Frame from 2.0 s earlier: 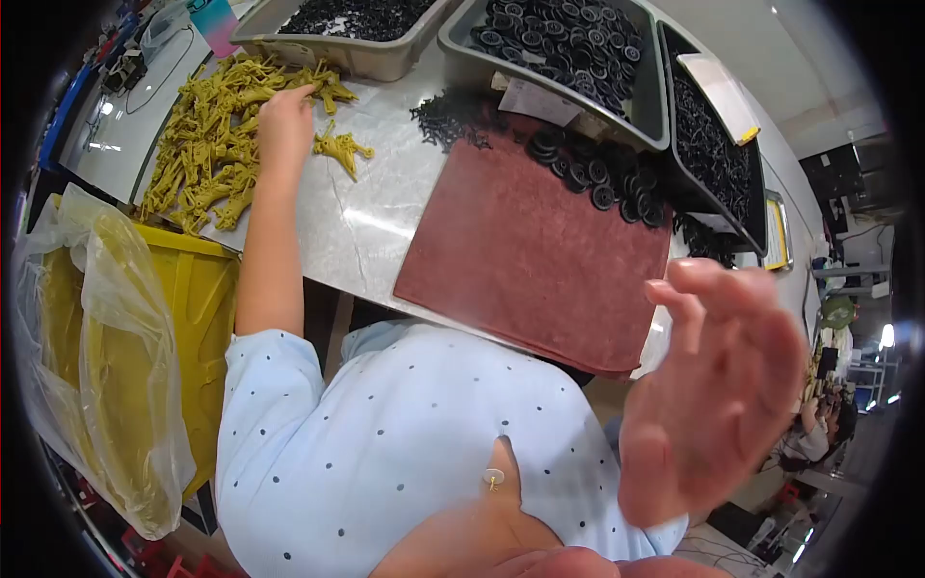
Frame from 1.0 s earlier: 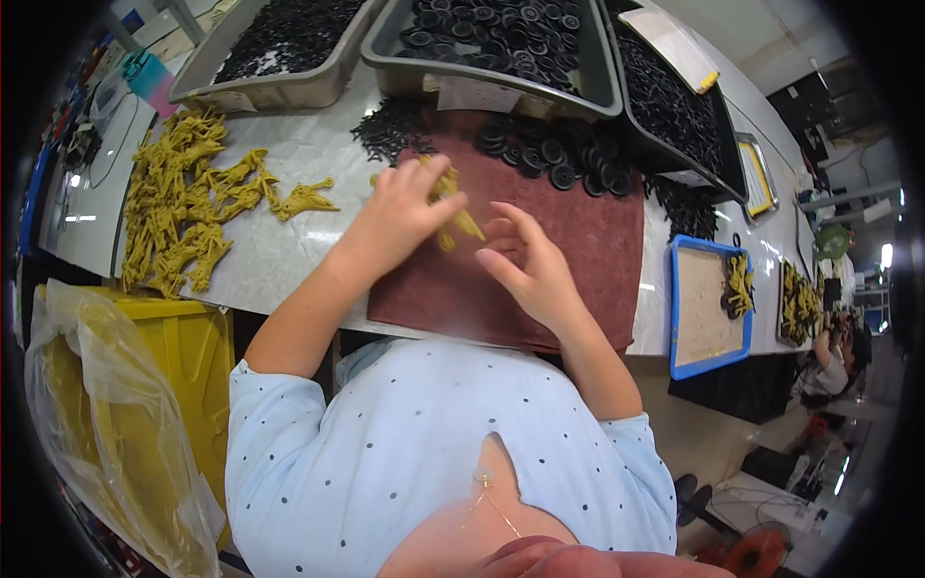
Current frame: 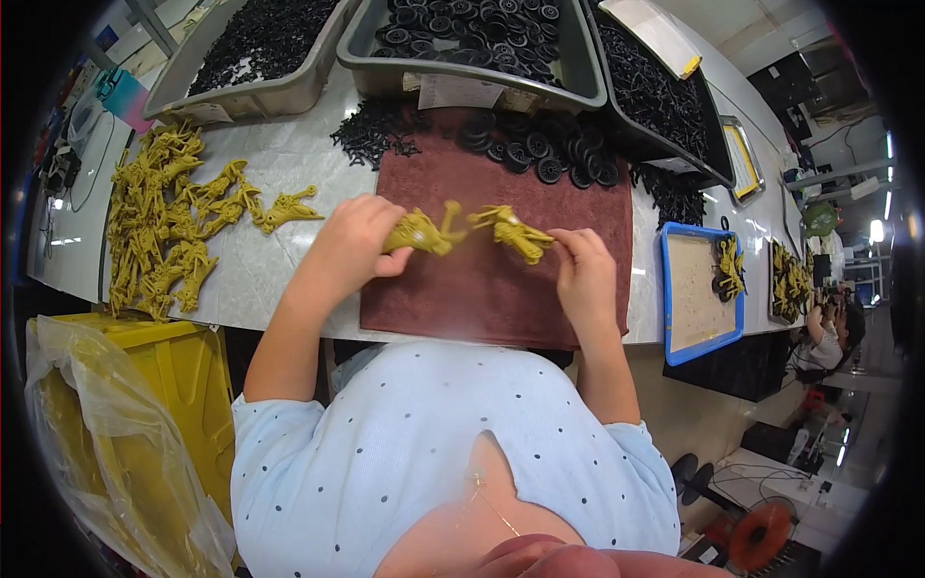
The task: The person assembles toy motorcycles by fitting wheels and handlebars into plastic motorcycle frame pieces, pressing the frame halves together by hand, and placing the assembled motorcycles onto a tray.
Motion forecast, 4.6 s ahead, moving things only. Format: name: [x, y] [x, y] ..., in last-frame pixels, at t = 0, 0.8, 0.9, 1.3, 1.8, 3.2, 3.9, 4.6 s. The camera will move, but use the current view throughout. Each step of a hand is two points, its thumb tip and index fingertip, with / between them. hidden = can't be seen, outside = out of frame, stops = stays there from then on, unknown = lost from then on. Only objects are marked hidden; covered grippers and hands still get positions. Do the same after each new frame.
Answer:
yellow motorcycle frame half: [422, 231] [444, 234] [433, 239] [425, 249] [420, 237] [419, 190] stops
yellow motorcycle frame half: [416, 234] [443, 239] [432, 244] [423, 254] [420, 242] [411, 280] [424, 284] [424, 284]
yellow motorcycle frame half: [515, 236] [500, 243] [498, 245] [487, 251] [487, 251] [487, 251] [515, 248] [503, 261]
yellow motorcycle frame half: [515, 231] [502, 240] [500, 241] [491, 247] [491, 247] [491, 247] [517, 243] [506, 257]
left hand: [404, 248]/[403, 214] [441, 267]/[451, 223] [443, 256]/[440, 211] [433, 269]/[436, 237] [438, 269]/[433, 223] [397, 195]/[397, 171] [473, 258]/[468, 215] [497, 300]/[502, 210]
right hand: [553, 247]/[549, 236] [470, 272]/[473, 215] [459, 284]/[462, 224] [459, 281]/[451, 232] [442, 268]/[432, 221] [438, 290]/[420, 258] [505, 269]/[524, 226] [493, 308]/[497, 247]

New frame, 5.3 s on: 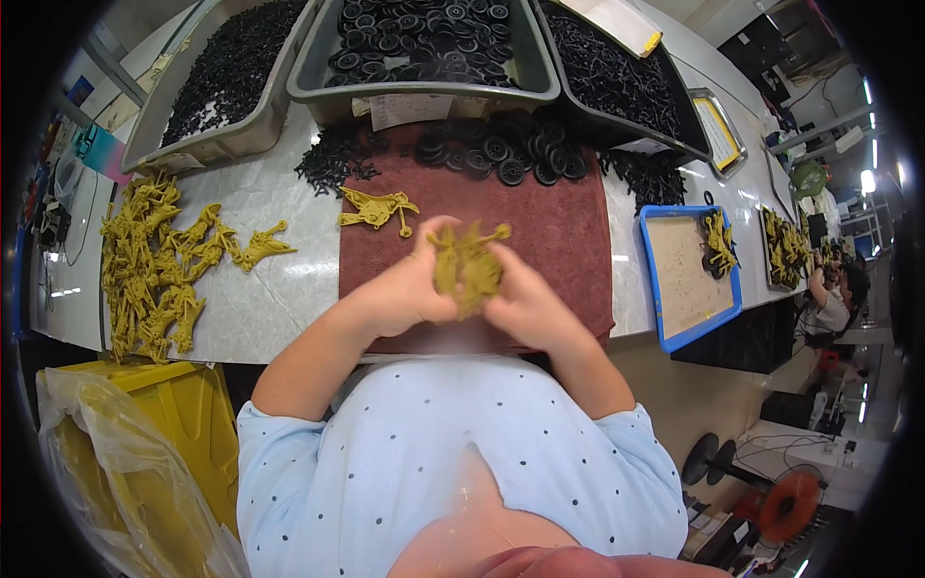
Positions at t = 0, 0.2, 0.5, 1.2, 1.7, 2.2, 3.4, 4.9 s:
yellow motorcycle frame half: [454, 269] [463, 265] [474, 295] [475, 305] stops
yellow motorcycle frame half: [478, 264] [514, 237] [532, 223] [497, 220] stops
yellow motorcycle frame half: hidden hidden [206, 254] [196, 232] [330, 222] [511, 266] [571, 221] [572, 224]
yellow motorcycle frame half: hidden hidden [206, 254] [198, 232] [331, 229] [494, 271] [558, 299] [558, 299]
left hand: [464, 307]/[456, 222] [445, 289]/[460, 217] [469, 310]/[510, 299] [216, 261]/[216, 227] [343, 225]/[329, 176] [498, 298]/[506, 222] [544, 282]/[567, 256] [553, 241]/[566, 223]
right hand: [482, 300]/[468, 243] [513, 269]/[515, 214] [533, 238]/[532, 208] [514, 270]/[512, 239] [482, 269]/[468, 235] [502, 268]/[485, 246] [592, 226]/[597, 212] [630, 179]/[630, 173]

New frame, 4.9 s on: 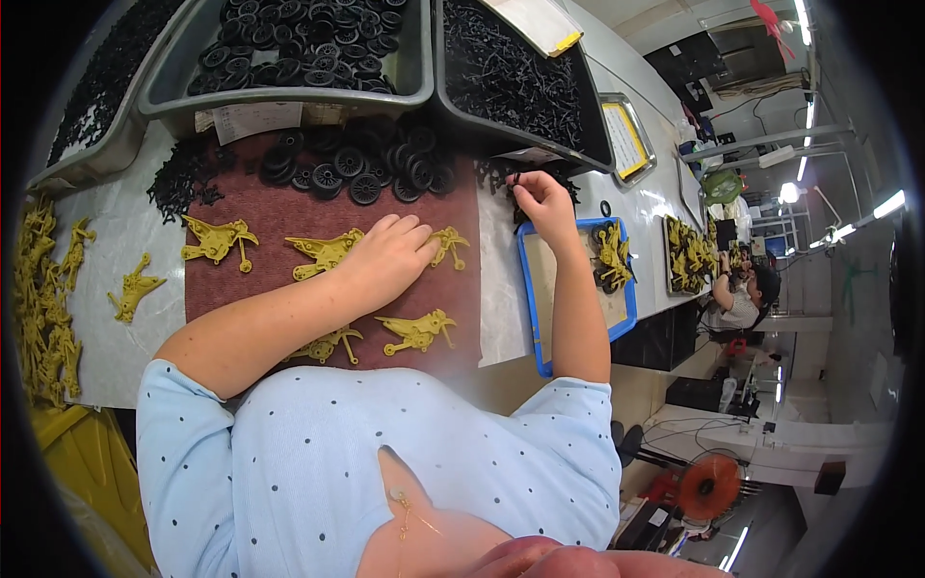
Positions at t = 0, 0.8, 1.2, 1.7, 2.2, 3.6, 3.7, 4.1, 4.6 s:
black toy handlebar: [515, 182] [468, 211] [451, 231] [450, 229] [445, 229] [442, 229] [443, 230] [443, 230] hidden
black toy handlebar: hidden hidden hidden hidden hidden hidden hidden [497, 202] [411, 213]
left hand: [414, 263]/[431, 242] [417, 272]/[437, 248] [416, 273]/[438, 251] [418, 273]/[439, 251] [419, 269]/[438, 251] [418, 270]/[437, 252] [419, 269]/[438, 252] [399, 251]/[419, 229] [326, 277]/[342, 255]
right hand: [514, 189]/[515, 182] [480, 215]/[469, 204] [461, 228]/[451, 220] [460, 230]/[454, 224] [458, 234]/[454, 225] [457, 230]/[457, 221] [487, 209]/[481, 200] [506, 208]/[500, 201] [426, 213]/[421, 201]

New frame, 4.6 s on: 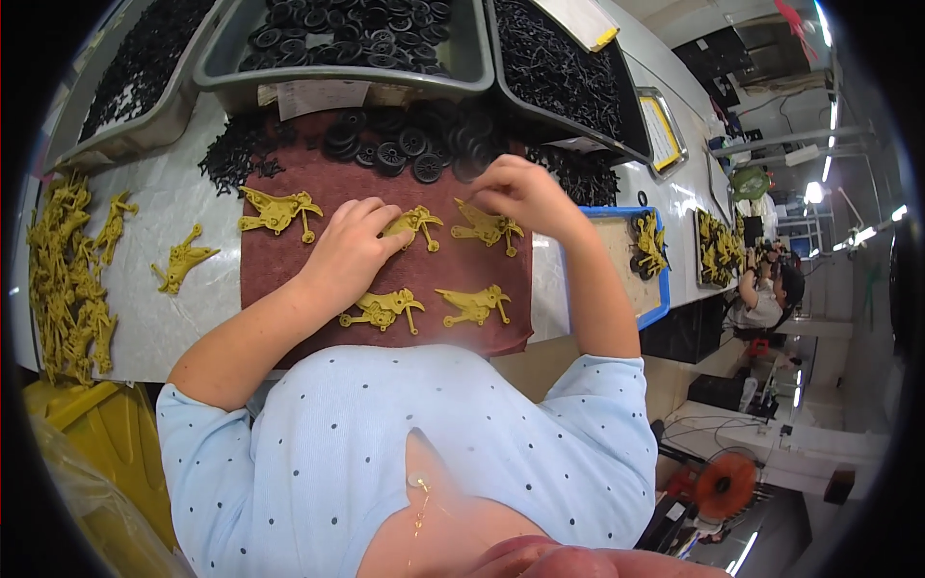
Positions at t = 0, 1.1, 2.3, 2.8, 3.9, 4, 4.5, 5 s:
black toy handlebar: [470, 195] [405, 207] [406, 209] [411, 209] [402, 207] stops
black toy handlebar: hidden hidden hidden hidden [414, 170] [365, 169] [299, 188] [303, 190]
left hand: [386, 253]/[403, 231] [394, 246]/[410, 230] [399, 247]/[405, 231] [390, 248]/[407, 234] [291, 243]/[294, 215] [288, 238]/[296, 215] [290, 231]/[302, 214] [292, 233]/[303, 213]
right hand: [485, 195]/[479, 184] [429, 200]/[421, 191] [425, 218]/[424, 204] [437, 202]/[432, 188] [427, 184]/[431, 167] [378, 178]/[377, 165] [319, 188]/[319, 179] [329, 189]/[322, 181]

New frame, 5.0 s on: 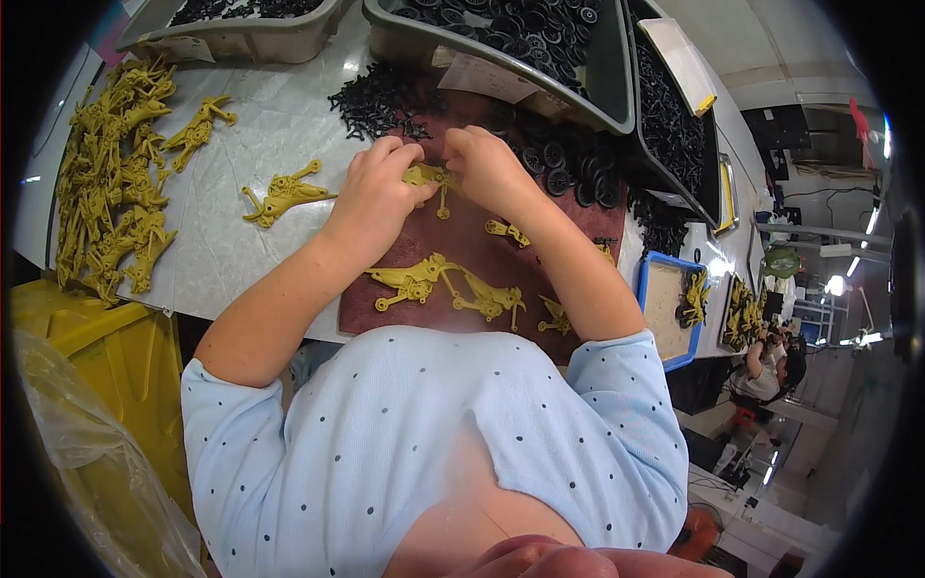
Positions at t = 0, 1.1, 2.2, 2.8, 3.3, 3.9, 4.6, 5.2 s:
black toy wheel: hidden [485, 137] [369, 181] [377, 177] stops
black toy wheel: hidden [524, 149] [444, 212] stops
black toy wheel: hidden hidden hidden [531, 166] [531, 166] [556, 238] [551, 257] [553, 261]
black toy wheel: hidden hidden hidden hidden hidden [487, 129] [489, 231] [490, 231]
left hand: [413, 201]/[432, 185] [482, 150]/[484, 128] [374, 197]/[375, 153] [387, 196]/[384, 155] [388, 190]/[385, 153] [479, 144]/[487, 114] [481, 248]/[499, 211] [482, 244]/[491, 210]
right hand: [455, 169]/[451, 159] [525, 165]/[526, 147] [442, 233]/[441, 198] [467, 232]/[474, 197] [539, 184]/[536, 165] [545, 251]/[552, 217] [536, 262]/[556, 230] [540, 191]/[563, 178]

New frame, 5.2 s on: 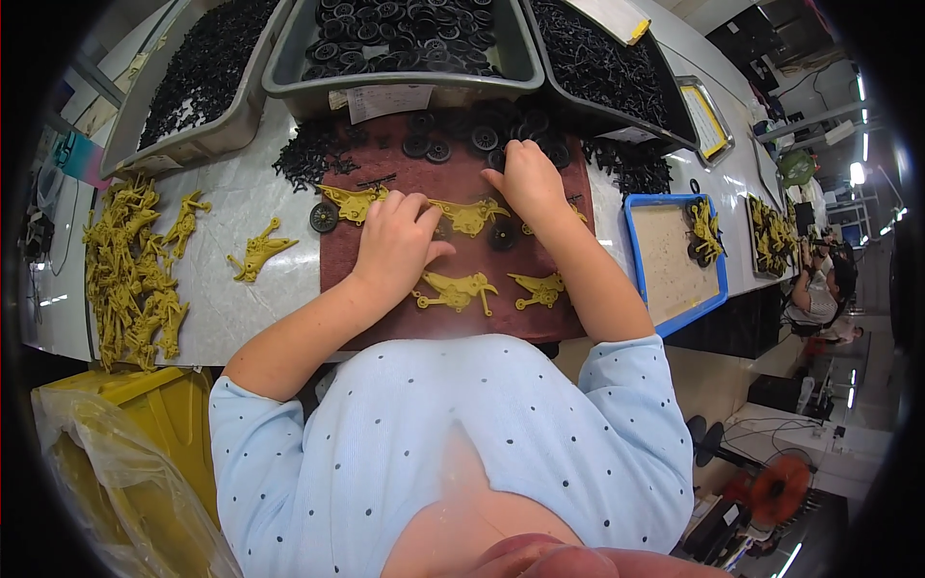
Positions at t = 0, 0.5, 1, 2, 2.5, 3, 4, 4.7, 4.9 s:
black toy wheel: [500, 159] [571, 200] [577, 237] stops
black toy wheel: [415, 146] [411, 141] [519, 222] [528, 231] hidden hidden [529, 230] stops
small black plastic piece: hidden hidden hidden hidden hidden [341, 156] [573, 226] [579, 247] [582, 247]
small black plastic piece: hidden hidden hidden hidden hidden hidden [345, 157] [358, 140] [468, 196]
left hand: [441, 243]/[437, 210] [413, 158]/[419, 128] [511, 234]/[520, 198] [516, 225]/[524, 202] [290, 150]/[298, 132] [321, 169]/[326, 154] [344, 162]/[340, 157] [358, 141]/[358, 136] [453, 177]/[462, 179]
right hand: [491, 177]/[510, 157] [562, 222]/[574, 186] [566, 255]/[581, 224] [567, 249]/[580, 226] [516, 236]/[508, 226] [347, 165]/[350, 157] [572, 233]/[577, 221] [579, 257]/[583, 235] [580, 254]/[579, 232]

